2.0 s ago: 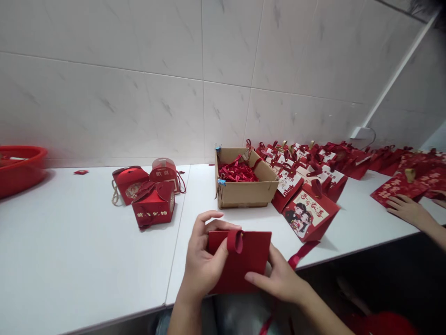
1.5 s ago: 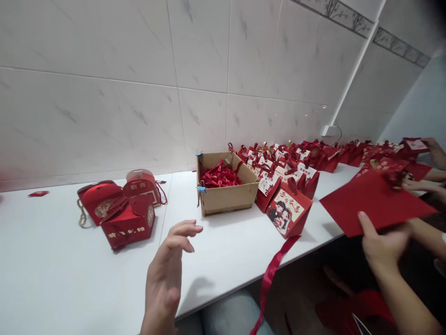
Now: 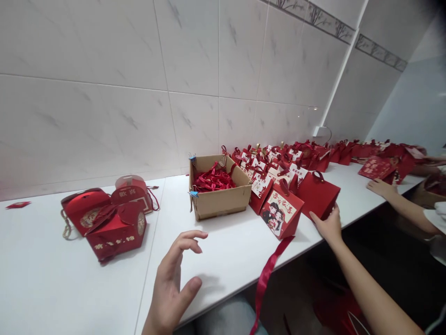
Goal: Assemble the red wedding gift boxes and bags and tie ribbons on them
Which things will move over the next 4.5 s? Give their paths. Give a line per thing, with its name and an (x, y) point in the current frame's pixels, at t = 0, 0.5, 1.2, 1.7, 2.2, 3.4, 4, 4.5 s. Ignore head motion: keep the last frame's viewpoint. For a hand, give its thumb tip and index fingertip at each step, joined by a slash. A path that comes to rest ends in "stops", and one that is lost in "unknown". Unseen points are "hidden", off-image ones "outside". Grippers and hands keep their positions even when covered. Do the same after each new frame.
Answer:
plain red gift bag: (312, 202) (306, 207) (306, 205) (305, 203) (309, 203) (302, 199) stops
left hand: (199, 274)/(199, 255) (208, 265)/(207, 254) (210, 258)/(209, 247) (212, 259)/(210, 246) (210, 258)/(209, 243) (204, 255)/(204, 244) (167, 246)/(161, 242) (163, 246)/(158, 257)

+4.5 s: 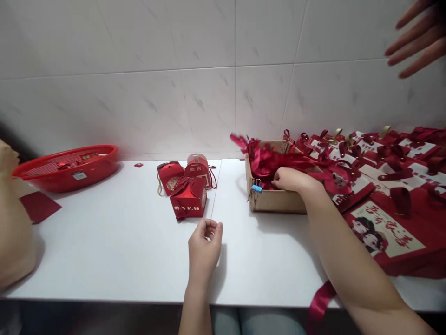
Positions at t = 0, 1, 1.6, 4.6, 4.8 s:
small red gift box with gold lettering: (189, 199) (189, 199) (189, 199) (197, 221) (196, 222)
red satin ribbon: hidden hidden hidden (369, 226) (332, 239)
left hand: (222, 223)/(218, 231) (232, 226)/(228, 236) (230, 227)/(226, 233) (199, 217)/(184, 199) (198, 223)/(183, 205)

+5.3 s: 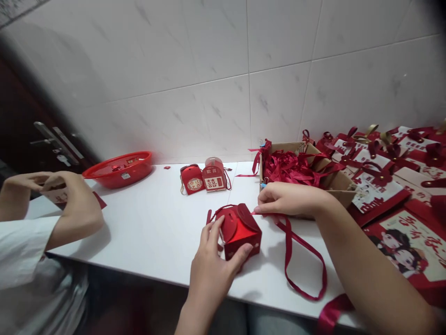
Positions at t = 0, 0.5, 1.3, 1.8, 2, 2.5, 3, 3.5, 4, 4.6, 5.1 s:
small red gift box with gold lettering: (239, 233) (249, 235) (249, 242) (253, 247) (256, 248) (253, 245) (250, 241) (256, 239) (264, 241) (259, 244) (258, 245)
red satin ribbon: (307, 253) (305, 252) (300, 250) (304, 248) (309, 249) (304, 245) (285, 237) (279, 194) (293, 183) (261, 227) (261, 236)
left hand: (242, 239)/(225, 217) (239, 217)/(232, 208) (242, 242)/(247, 222) (250, 231)/(253, 228) (252, 226)/(256, 229) (255, 221)/(258, 231) (229, 212)/(235, 222) (253, 227)/(247, 224) (263, 232)/(248, 206) (233, 231)/(229, 207) (234, 228)/(228, 205)
right hand: (253, 213)/(272, 218) (254, 209)/(267, 215) (257, 226)/(269, 234) (256, 232)/(270, 233) (257, 232)/(272, 232) (255, 230)/(272, 228) (238, 220)/(238, 223) (301, 162)/(303, 168) (321, 129)/(300, 138) (252, 221)/(258, 225) (242, 225)/(248, 229)

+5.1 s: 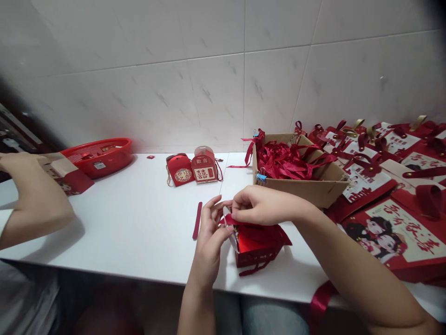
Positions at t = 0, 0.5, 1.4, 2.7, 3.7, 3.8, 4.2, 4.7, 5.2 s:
small red gift box with gold lettering: (255, 240) (254, 242) (255, 238) (257, 240) (244, 236) (242, 235) (240, 235) (240, 235) (236, 239)
red satin ribbon: (258, 230) (259, 229) (216, 223) (227, 225) (220, 221) (220, 217) (219, 215) (221, 217) (241, 210)
left hand: (229, 222)/(221, 198) (224, 213)/(226, 226) (148, 224)/(150, 227) (172, 204)/(151, 189) (179, 188)/(163, 167) (184, 184)/(169, 162) (170, 175)/(160, 158) (129, 194)/(121, 184) (171, 143)/(172, 95)
right hand: (237, 219)/(244, 223) (234, 216)/(233, 220) (275, 206)/(295, 227) (337, 226)/(320, 242) (269, 217)/(269, 233) (269, 221)/(267, 242) (276, 212)/(270, 214) (300, 168)/(291, 166) (296, 117)/(286, 120)

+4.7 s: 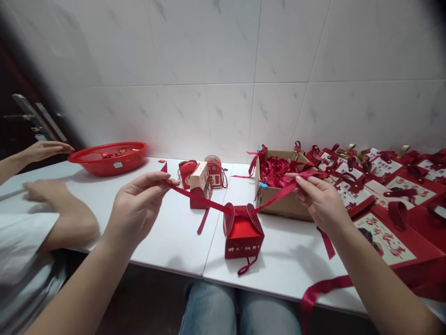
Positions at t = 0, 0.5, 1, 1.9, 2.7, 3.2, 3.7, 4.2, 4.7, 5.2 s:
small red gift box with gold lettering: (243, 234) (242, 231) (244, 224) (244, 220) (244, 225) stops
red satin ribbon: (233, 209) (252, 199) (255, 184) (253, 184) (250, 158) (257, 167) (244, 165) (247, 171) (247, 170) (243, 207)
left hand: (169, 185)/(167, 177) (211, 152)/(215, 123) (223, 141)/(224, 139) (240, 132)/(234, 122) (257, 148)/(253, 152) (256, 159)/(251, 148) (250, 157)/(245, 167) (245, 161)/(249, 161) (217, 161)/(210, 148) (185, 209)/(179, 203)
right hand: (295, 178)/(289, 177) (291, 142)/(285, 143) (291, 134)/(297, 133) (278, 137)/(283, 138) (256, 143)/(250, 159) (261, 141)/(255, 150) (254, 166)/(250, 171) (254, 163)/(248, 163) (284, 164)/(280, 167) (299, 217)/(298, 227)

